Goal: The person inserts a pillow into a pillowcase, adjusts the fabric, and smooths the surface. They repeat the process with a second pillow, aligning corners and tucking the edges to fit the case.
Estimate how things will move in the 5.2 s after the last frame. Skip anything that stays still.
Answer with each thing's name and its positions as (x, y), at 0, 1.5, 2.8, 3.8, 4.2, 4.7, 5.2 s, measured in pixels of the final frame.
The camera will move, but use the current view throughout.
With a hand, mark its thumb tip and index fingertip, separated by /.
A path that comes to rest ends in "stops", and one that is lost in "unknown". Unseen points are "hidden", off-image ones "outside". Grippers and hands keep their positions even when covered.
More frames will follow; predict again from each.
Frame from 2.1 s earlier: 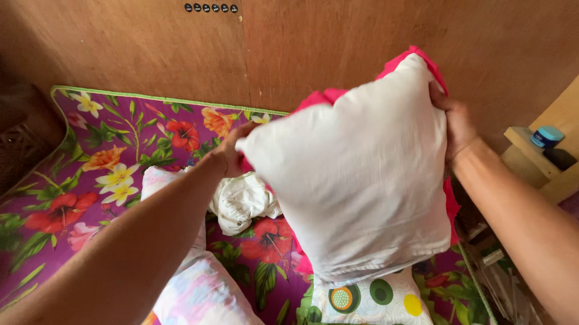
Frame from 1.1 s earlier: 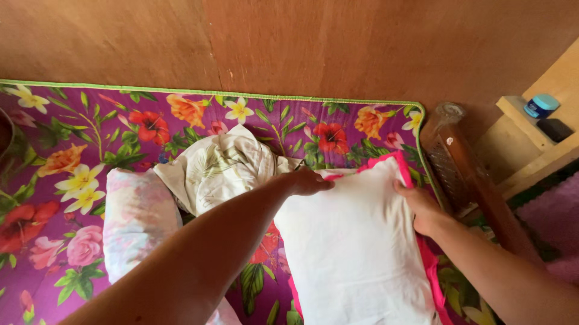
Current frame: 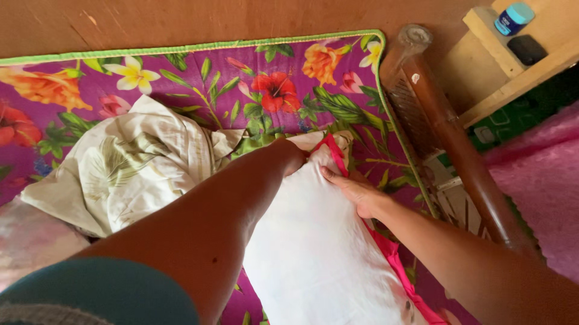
white pillow with pink ruffle: (321, 253) outside outside (292, 317) (319, 274) outside outside
leaf-print pillowcase with green ruffle: (303, 142) outside outside outside (255, 234) outside outside
left hand: (296, 163)/(297, 162) (281, 155)/(294, 114) outside (75, 210)/(61, 191) (127, 178)/(146, 176) (192, 161)/(195, 144) (35, 149)/(36, 131)
right hand: (322, 169)/(325, 178) (289, 271)/(269, 214) (364, 193)/(364, 126) (390, 124)/(396, 86) (400, 81)/(423, 33) outside/(239, 254) (287, 323)/(273, 220)

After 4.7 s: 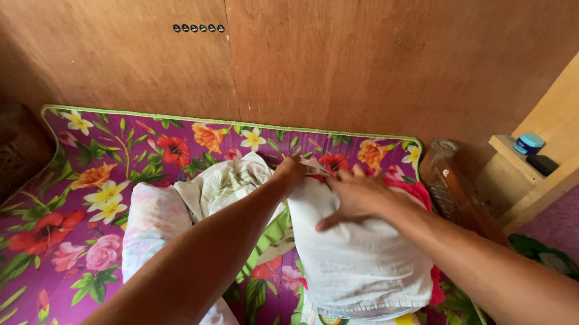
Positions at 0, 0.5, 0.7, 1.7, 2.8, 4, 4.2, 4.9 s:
white pillow with pink ruffle: (362, 239) (366, 236) (366, 239) (334, 210) (337, 205) (325, 189) (324, 190) (312, 185)
leaf-print pillowcase with green ruffle: (276, 230) (254, 206) (268, 203) (369, 97) (283, 107) (226, 132) (225, 139) (227, 119)
left hand: (303, 171)/(304, 166) (260, 144)/(259, 140) (279, 151)/(276, 149) (362, 97)/(372, 107) (370, 131)/(379, 122) (295, 106)/(307, 92) (297, 101)/(308, 85) (288, 101)/(301, 85)
right hand: (326, 233)/(330, 177) (343, 204)/(344, 172) (341, 204)/(345, 172) (354, 146)/(337, 128) (361, 105)/(355, 97) (393, 129)/(395, 119) (384, 156)/(378, 152) (381, 139)/(378, 140)

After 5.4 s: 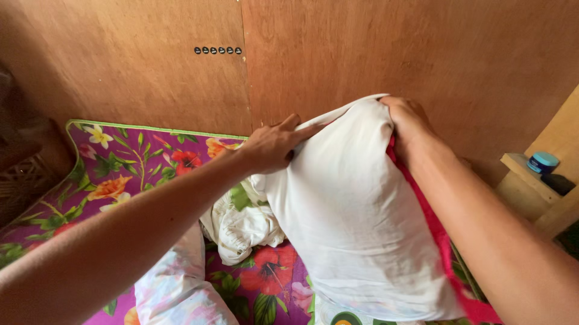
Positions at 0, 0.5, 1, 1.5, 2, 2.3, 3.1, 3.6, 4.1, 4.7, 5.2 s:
white pillow with pink ruffle: (362, 212) (357, 200) (311, 207) (288, 212) (344, 219) (344, 217) (349, 215) (369, 214) (318, 216) (275, 204) (285, 198)
leaf-print pillowcase with green ruffle: (249, 190) (263, 139) (367, 131) (339, 97) (305, 96) (301, 102) (302, 106) (346, 69) (367, 79) (388, 38) (337, 69)
left hand: (288, 156)/(325, 124) (361, 125)/(354, 120) (311, 101)/(306, 91) (307, 85)/(302, 89) (350, 117)/(359, 82) (380, 109)/(401, 94) (395, 107)/(409, 93) (367, 132)/(316, 85) (332, 90)/(315, 74) (307, 85)/(315, 84) (290, 88)/(302, 88)
right hand: (381, 99)/(370, 105) (393, 97)/(380, 98) (366, 79)/(357, 74) (293, 151)/(339, 97) (363, 88)/(373, 88) (366, 72)/(365, 73) (397, 80)/(385, 80) (362, 42)/(364, 40) (337, 109)/(337, 97) (386, 44)/outside (388, 105)/(384, 95)

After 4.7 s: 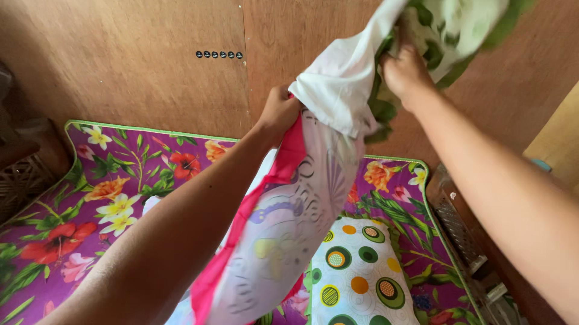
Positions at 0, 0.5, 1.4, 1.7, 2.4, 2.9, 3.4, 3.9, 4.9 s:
white pillow with pink ruffle: (276, 208) (286, 202) (280, 197) (282, 189) (294, 198) (289, 191) (295, 189) (301, 150) (379, 214)
leaf-print pillowcase with green ruffle: (385, 54) (337, 81) (320, 94) (334, 85) (365, 106) (364, 118) (370, 93) (346, 35) (330, 124)
left hand: (309, 95)/(317, 94) (293, 98)/(305, 98) (268, 97)/(273, 94) (272, 88)/(283, 83) (273, 87)/(288, 72) (274, 97)/(291, 83) (277, 64)/(293, 47) (254, 36)/(287, 30) (327, 118)/(306, 94)
right hand: (384, 60)/(401, 19) (385, 114)/(381, 106) (336, 167)/(334, 162) (413, 125)/(408, 126) (375, 151)/(365, 153) (390, 138)/(379, 131) (369, 181)/(364, 165) (376, 148)/(372, 134) (353, 149)/(359, 127)

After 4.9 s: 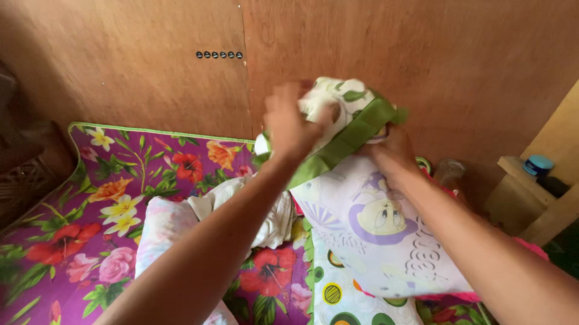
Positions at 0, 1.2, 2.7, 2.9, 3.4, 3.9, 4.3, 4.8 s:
white pillow with pink ruffle: (380, 212) (381, 220) (385, 223) (388, 241) (394, 248) (394, 242) (391, 253) (389, 252)
leaf-print pillowcase with green ruffle: (330, 122) (314, 153) (336, 151) (326, 178) (324, 190) (328, 189) (324, 195) (318, 198)
left hand: (327, 116)/(305, 92) (274, 135)/(266, 145) (278, 129)/(260, 140) (331, 108)/(322, 111) (339, 130)/(342, 129) (358, 135)/(370, 129) (334, 114)/(331, 119) (352, 144)/(354, 136)
right hand: (353, 146)/(359, 125) (376, 145)/(371, 135) (368, 151)/(378, 126) (375, 148)/(364, 142) (384, 155)/(365, 161) (364, 178)/(369, 159) (366, 182)/(367, 174) (359, 191)/(361, 176)

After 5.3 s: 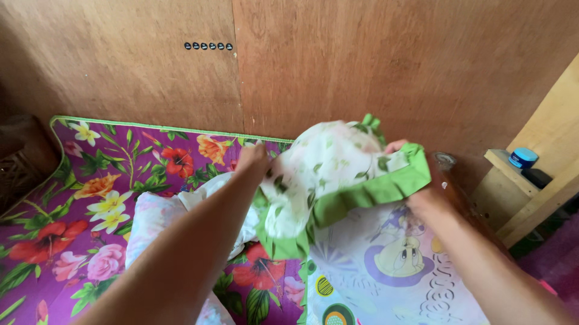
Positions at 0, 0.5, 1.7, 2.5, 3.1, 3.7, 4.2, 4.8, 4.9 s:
white pillow with pink ruffle: (389, 244) (394, 231) (296, 203) (366, 228) (379, 234) (378, 233) (336, 238) (365, 221) (361, 237)
leaf-print pillowcase with green ruffle: (330, 176) (348, 135) (300, 107) (334, 92) (320, 95) (304, 100) (355, 106) (333, 98) (329, 130)
left hand: (269, 148)/(263, 152) (246, 144)/(246, 159) (323, 111)/(316, 108) (337, 109)/(328, 91) (308, 112)/(307, 104) (310, 118)/(304, 119) (350, 113)/(330, 123) (347, 127)/(346, 126) (339, 149)/(339, 148)
right hand: (387, 165)/(387, 158) (430, 115)/(440, 108) (365, 160)/(399, 141) (379, 145)/(396, 120) (370, 144)/(367, 125) (370, 143)/(363, 127) (350, 150)/(347, 134) (363, 147)/(364, 137) (363, 162)/(364, 152)

